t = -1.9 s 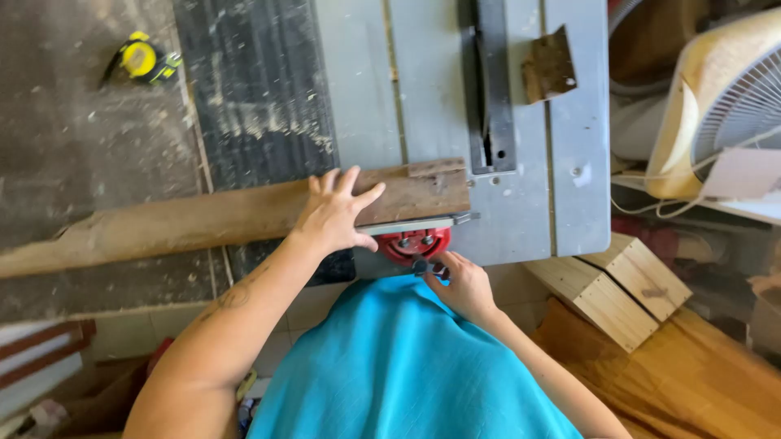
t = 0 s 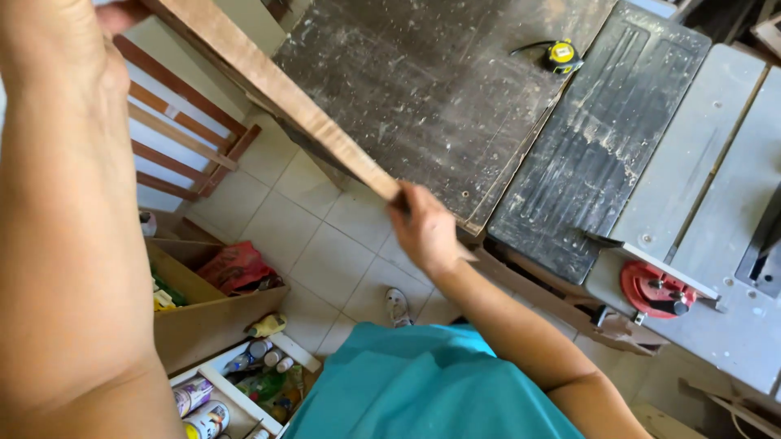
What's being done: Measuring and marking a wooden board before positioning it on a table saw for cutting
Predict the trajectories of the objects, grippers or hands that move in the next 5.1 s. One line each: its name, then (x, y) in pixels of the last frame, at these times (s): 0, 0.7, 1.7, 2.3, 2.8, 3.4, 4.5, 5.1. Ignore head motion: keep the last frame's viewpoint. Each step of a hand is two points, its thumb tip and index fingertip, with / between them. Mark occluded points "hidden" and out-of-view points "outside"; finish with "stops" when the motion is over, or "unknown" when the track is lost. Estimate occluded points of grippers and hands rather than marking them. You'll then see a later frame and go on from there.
long wooden board: (287, 100) (326, 150) (346, 155) stops
yellow and black tape measure: (563, 56) (563, 56) hidden (429, 217) (330, 236) (384, 218) (416, 226) (333, 170)
red pencil: hidden hidden (30, 366) (30, 366) (55, 335) (356, 186) (399, 181) (300, 105)
left hand: outside (306, 58)/(276, 96) (133, 265)/(144, 264) (50, 403)/(40, 405) (72, 332)/(61, 342) (381, 192)/(374, 187) (410, 209)/(401, 203) (306, 125)/(300, 124)
right hand: (394, 212)/(400, 186) (427, 187)/(440, 193) unknown

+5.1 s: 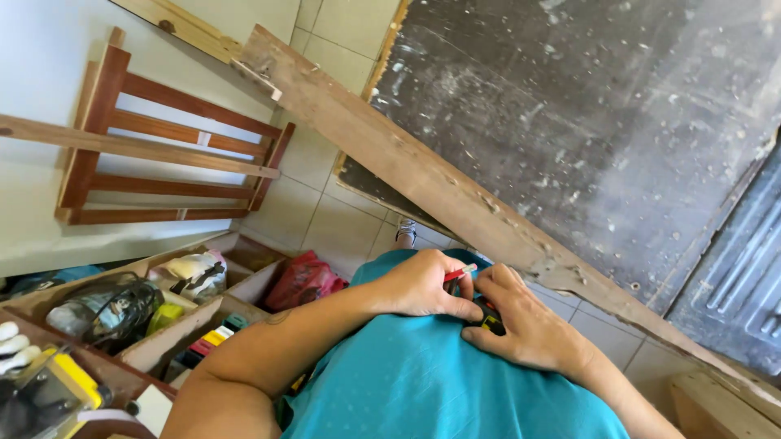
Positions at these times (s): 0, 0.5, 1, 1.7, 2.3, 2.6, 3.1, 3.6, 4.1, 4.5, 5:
yellow and black tape measure: (488, 316) (434, 265) (491, 227) (475, 176) (550, 263) (640, 331) (660, 351) (662, 348) (663, 349) (665, 350) (619, 339)
red pencil: (458, 273) (353, 218) (163, 90) (239, 171) (386, 210) (403, 210) (445, 228) (558, 248) (559, 250) (559, 250) (418, 266)
left hand: (481, 317)/(466, 304) (359, 258)/(345, 242) (189, 96)/(191, 105) (262, 166)/(261, 174) (382, 208)/(405, 188) (405, 213)/(429, 188) (473, 214)/(469, 219) (572, 260)/(576, 259) (572, 261)/(575, 261) (572, 260)/(575, 260) (455, 264)/(442, 253)
right hand: (467, 333)/(471, 312) (403, 273)/(411, 249) (471, 226)/(476, 238) (447, 167)/(455, 176) (535, 255)/(538, 260) (628, 320)/(621, 325) (660, 343)/(652, 344) (664, 345)/(654, 347) (665, 345)/(655, 347) (662, 345)/(652, 346) (616, 341)/(603, 332)

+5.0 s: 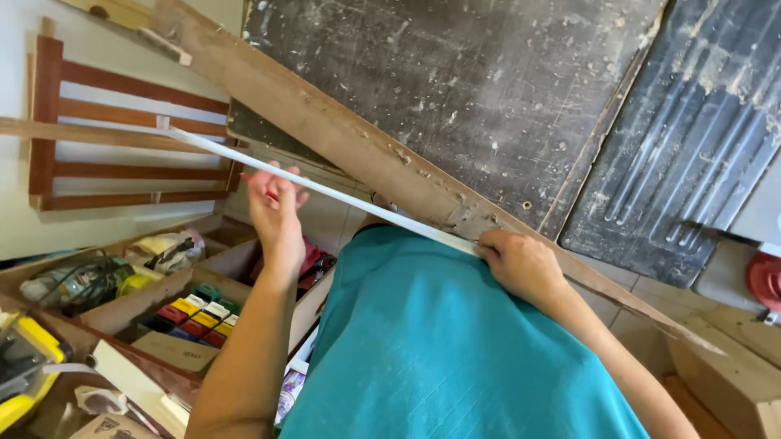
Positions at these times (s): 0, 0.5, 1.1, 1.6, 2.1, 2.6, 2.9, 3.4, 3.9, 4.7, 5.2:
long wooden board: (360, 152) (360, 152) (360, 152) (360, 152) (356, 151) (376, 187) (481, 227) (722, 197) outside outside outside
yellow and black tape measure: (497, 252) (480, 228) (460, 157) (444, 102) stops
red pencil: (261, 188) (274, 232) hidden hidden hidden hidden hidden hidden hidden hidden hidden
left hand: (281, 179)/(277, 171) (306, 238)/(292, 229) (175, 426)/outside (160, 344)/(138, 350) (287, 180)/(311, 114) (286, 162)/(332, 111) (402, 190)/(467, 166) (768, 235)/outside outside (742, 230)/outside outside
right hand: (483, 251)/(478, 246) (458, 230)/(469, 242) (459, 71)/(467, 66) (423, 117)/(437, 74) (482, 278)/(520, 242) (557, 327)/(569, 310) outside outside outside outside outside

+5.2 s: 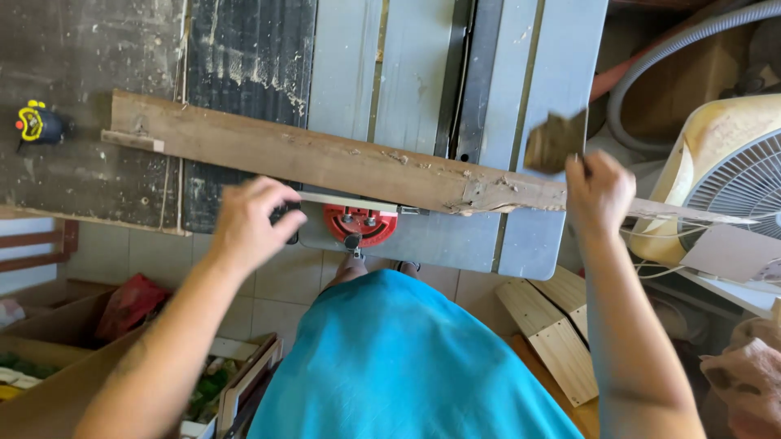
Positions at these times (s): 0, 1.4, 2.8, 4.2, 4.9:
long wooden board: (330, 163) (303, 155) (319, 171) (317, 153) (312, 137)
small wooden offcut block: (555, 143) hidden (18, 187) hidden hidden
red miter gauge: (360, 224) (360, 224) (360, 224) (364, 212) (365, 199)
left hand: (306, 217)/(306, 202) (101, 143)/(87, 132) (334, 217)/(348, 151) (337, 200)/(368, 146) (336, 184)/(368, 133)
right hand: (574, 163)/(581, 183) (500, 231)/(522, 187) (514, 213)/(523, 168) (520, 195)/(525, 148) (521, 180)/(527, 134)

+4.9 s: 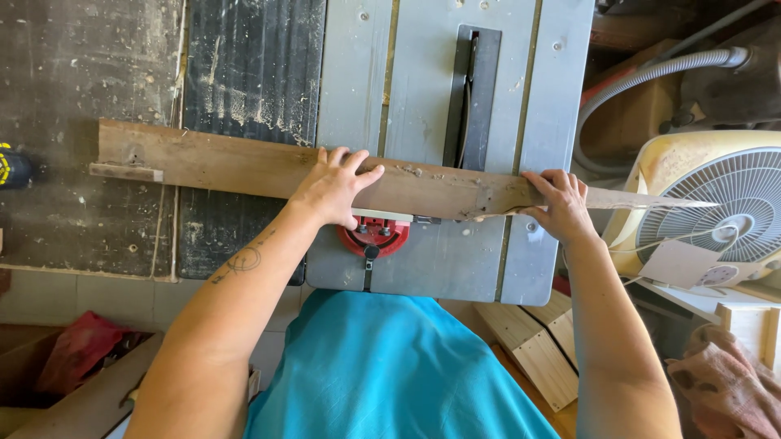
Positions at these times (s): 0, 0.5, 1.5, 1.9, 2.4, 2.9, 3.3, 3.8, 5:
long wooden board: (317, 174) (307, 168) (303, 156) (301, 152) (298, 146) (298, 142) (296, 135) (294, 131) (287, 115)
red miter gauge: (373, 235) (374, 230) (373, 218) (375, 214) (376, 209) (376, 205) (375, 199) (377, 194) (378, 180)
left hand: (348, 224)/(379, 173) (348, 217)/(378, 165) (350, 206)/(379, 156) (351, 202)/(380, 151) (352, 196)/(383, 145) (353, 191)/(383, 140) (354, 186)/(384, 135) (354, 180)/(384, 130) (356, 167)/(384, 115)
right hand: (521, 214)/(525, 172) (521, 211)/(526, 168) (521, 201)/(526, 157) (521, 196)/(527, 154) (522, 191)/(528, 148) (523, 186)/(528, 144) (524, 182)/(529, 139) (525, 176)/(530, 135) (526, 162)/(531, 121)

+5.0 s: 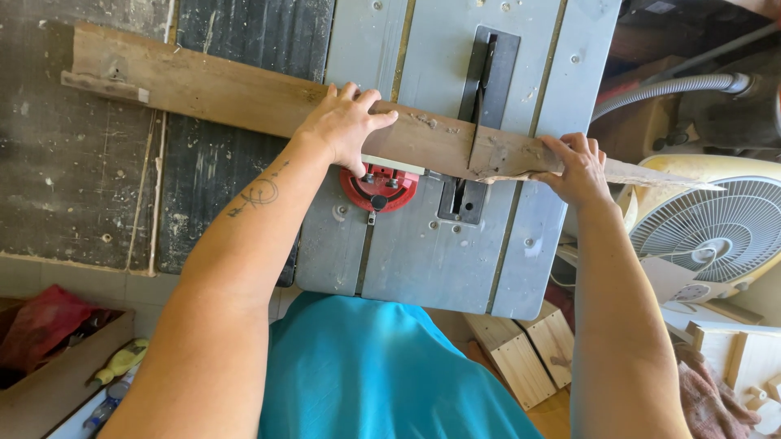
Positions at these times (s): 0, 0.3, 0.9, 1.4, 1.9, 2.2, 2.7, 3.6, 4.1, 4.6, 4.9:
long wooden board: (287, 106) (279, 87) (259, 138) (267, 168) (267, 168) (267, 168) (267, 168) (267, 168) (267, 168) (265, 166) (237, 163)
red miter gauge: (379, 185) (382, 166) (372, 218) (371, 240) stops
pointed wooden offcut: hidden (579, 154) (594, 224) outside outside outside hidden hidden hidden hidden hidden
left hand: (359, 173)/(393, 119) (364, 159)/(398, 97) (349, 210)/(378, 147) (321, 241)/(317, 195) (279, 308)/(263, 280) (288, 310)/(272, 284) (292, 294)/(286, 269) (83, 352)/(76, 331) outside outside outside
right hand: (532, 179)/(543, 138) (539, 167)/(547, 127) (545, 223)/(566, 190) outside outside outside (775, 251)/(717, 283) (143, 350)/(148, 333) (114, 204)/(104, 175) (113, 176)/(97, 159) (81, 168)/(63, 157)

